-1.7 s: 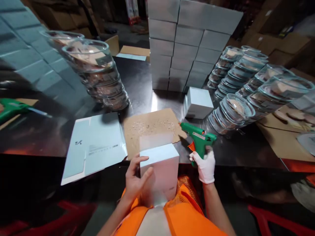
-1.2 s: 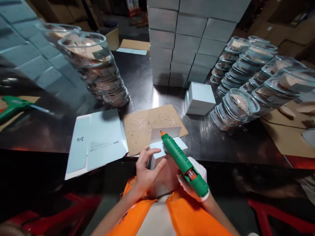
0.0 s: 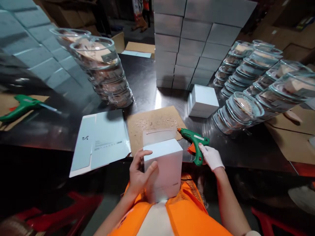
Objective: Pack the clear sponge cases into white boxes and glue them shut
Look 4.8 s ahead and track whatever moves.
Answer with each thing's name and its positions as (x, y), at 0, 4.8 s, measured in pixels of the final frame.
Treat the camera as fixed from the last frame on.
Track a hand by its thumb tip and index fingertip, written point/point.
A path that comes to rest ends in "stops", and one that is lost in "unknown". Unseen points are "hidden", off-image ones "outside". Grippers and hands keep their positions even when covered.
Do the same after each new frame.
white cardboard box: (163, 168) (177, 152)
clear sponge cases: (245, 108) (245, 129)
left hand: (155, 160)/(151, 155) (180, 175)/(172, 142)
right hand: (197, 143)/(199, 153) (278, 126)/(244, 119)

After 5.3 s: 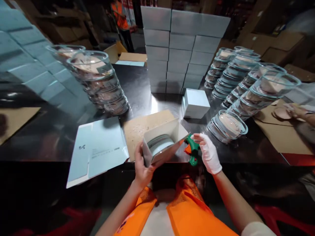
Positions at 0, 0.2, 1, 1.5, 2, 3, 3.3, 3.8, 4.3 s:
green hot glue gun: (192, 146) (192, 146) (190, 140) (198, 136) (175, 166) (185, 143) (188, 136) stops
white cardboard box: (164, 144) (162, 145) (153, 149) (155, 165) (164, 166) (157, 165) (166, 168) (163, 166) (163, 166)
right hand: (200, 142)/(195, 137) (184, 152)/(185, 134) (191, 149)/(197, 152) (190, 150)/(196, 147) (176, 174)/(175, 171) unknown

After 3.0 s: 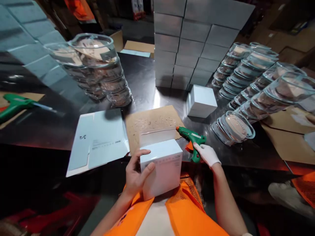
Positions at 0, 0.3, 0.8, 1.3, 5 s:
green hot glue gun: (191, 144) (195, 137) stops
white cardboard box: (161, 167) (169, 170) (166, 170) (165, 168) (210, 85)
white cardboard box: (98, 140) (98, 140) (98, 140) (98, 140) (150, 180)
left hand: (153, 161)/(149, 154) (160, 165)/(156, 159) (156, 159)/(151, 155) (163, 161)/(165, 161) (149, 189)/(151, 164)

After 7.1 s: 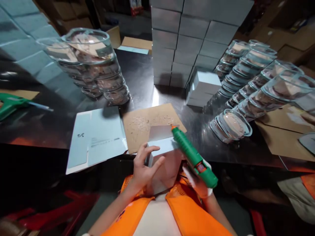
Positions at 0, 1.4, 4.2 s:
green hot glue gun: (193, 157) (193, 136) (193, 136)
clear sponge cases: (233, 125) (233, 125) (226, 138)
right hand: (183, 162)/(186, 164) (174, 142)/(174, 140) (217, 154)/(215, 144)

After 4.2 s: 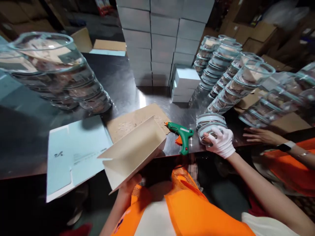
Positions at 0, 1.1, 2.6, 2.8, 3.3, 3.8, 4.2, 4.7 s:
green hot glue gun: (181, 132) (181, 132) hidden (192, 136) (165, 156) (174, 141) (178, 132) (177, 126)
white cardboard box: hidden (158, 143) (149, 152) (154, 159) (157, 159) (153, 159) (154, 160) (159, 161)
clear sponge cases: (212, 127) (166, 129) hidden hidden hidden hidden hidden hidden
right hand: (207, 143)/(204, 134) (185, 134)/(187, 115) unknown

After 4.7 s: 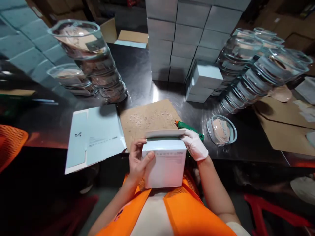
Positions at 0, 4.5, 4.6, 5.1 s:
white cardboard box: (164, 161) (179, 89) stops
white cardboard box: (95, 136) (168, 161) (166, 161) (154, 162)
right hand: (179, 137)/(174, 134) (181, 151)/(188, 141) (185, 150)/(190, 141) (189, 141)/(192, 143)

